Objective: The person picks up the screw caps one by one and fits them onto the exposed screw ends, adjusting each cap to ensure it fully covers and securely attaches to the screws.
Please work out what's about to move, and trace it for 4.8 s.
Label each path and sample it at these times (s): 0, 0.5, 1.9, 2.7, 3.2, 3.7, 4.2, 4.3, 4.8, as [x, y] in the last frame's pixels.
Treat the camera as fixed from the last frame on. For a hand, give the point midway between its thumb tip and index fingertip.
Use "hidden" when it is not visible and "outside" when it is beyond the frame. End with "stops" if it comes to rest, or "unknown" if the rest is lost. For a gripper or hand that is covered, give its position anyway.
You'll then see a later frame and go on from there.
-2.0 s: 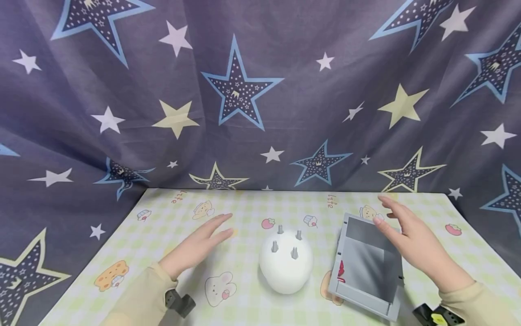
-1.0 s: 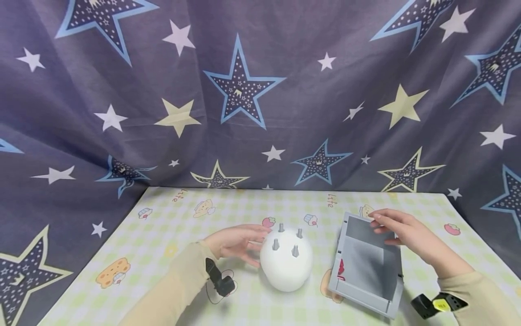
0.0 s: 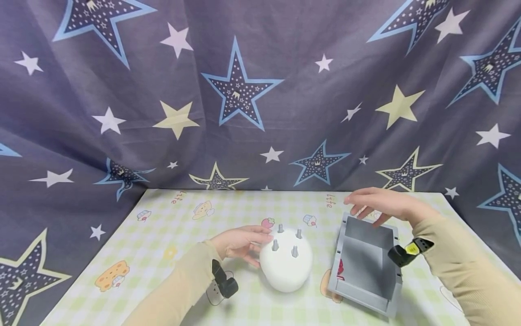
right hand: [339, 201] [343, 219] [338, 255] [335, 256] [334, 259] [334, 259] [334, 257] stops

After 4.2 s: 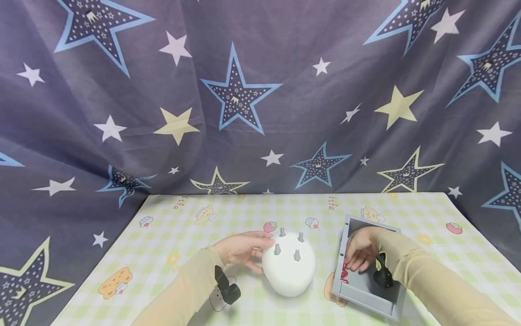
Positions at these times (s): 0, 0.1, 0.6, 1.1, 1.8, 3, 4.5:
red screw cap: [345, 266] [345, 266] [345, 264] [348, 260] [353, 250] [346, 228] [317, 222]
right hand: [337, 260] [337, 260] [337, 257] [338, 255] [343, 248] [338, 225] [307, 222]

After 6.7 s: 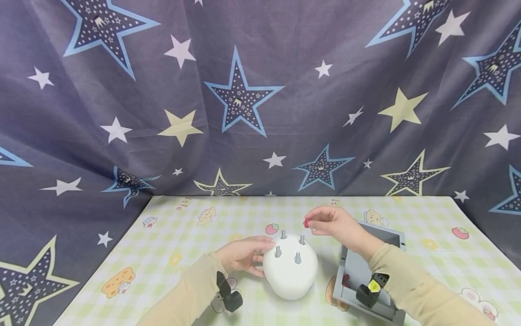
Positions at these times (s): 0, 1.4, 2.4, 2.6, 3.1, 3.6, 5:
red screw cap: [307, 223] [303, 231] [302, 232] [302, 232] [302, 232] [303, 232] [303, 238]
right hand: [300, 222] [296, 230] [295, 231] [295, 232] [296, 233] [296, 234] [296, 238]

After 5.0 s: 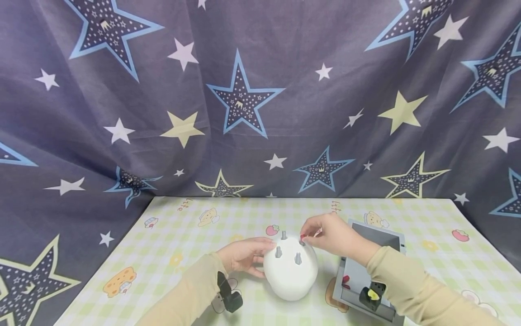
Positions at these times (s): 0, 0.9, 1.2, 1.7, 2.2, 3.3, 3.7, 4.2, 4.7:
right hand: [296, 239] [296, 239] [294, 236] [297, 229] [301, 226] [320, 220] [327, 231] [340, 239] [342, 257]

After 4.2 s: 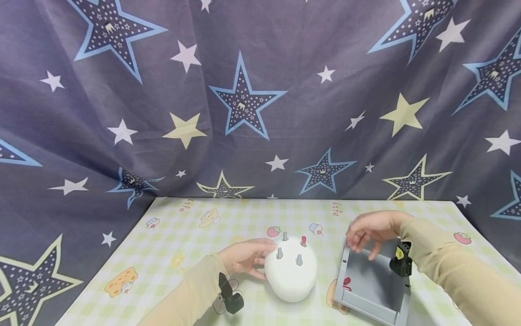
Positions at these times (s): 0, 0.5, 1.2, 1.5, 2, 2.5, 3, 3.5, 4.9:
right hand: [341, 241] [344, 258] [343, 271] [343, 275] [341, 277] [343, 281] stops

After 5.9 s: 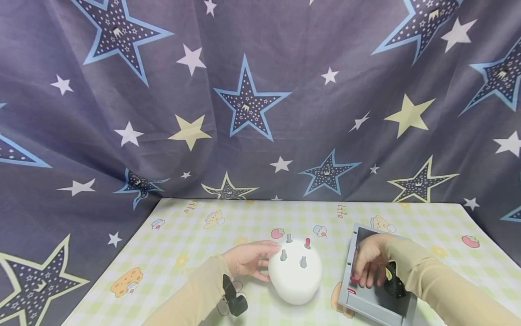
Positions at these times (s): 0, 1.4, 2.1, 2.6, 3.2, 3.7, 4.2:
red screw cap: [354, 280] [353, 243] [335, 233] [328, 233] stops
right hand: [347, 277] [345, 243] [330, 233] [323, 234] [322, 234] [317, 227] [317, 230]

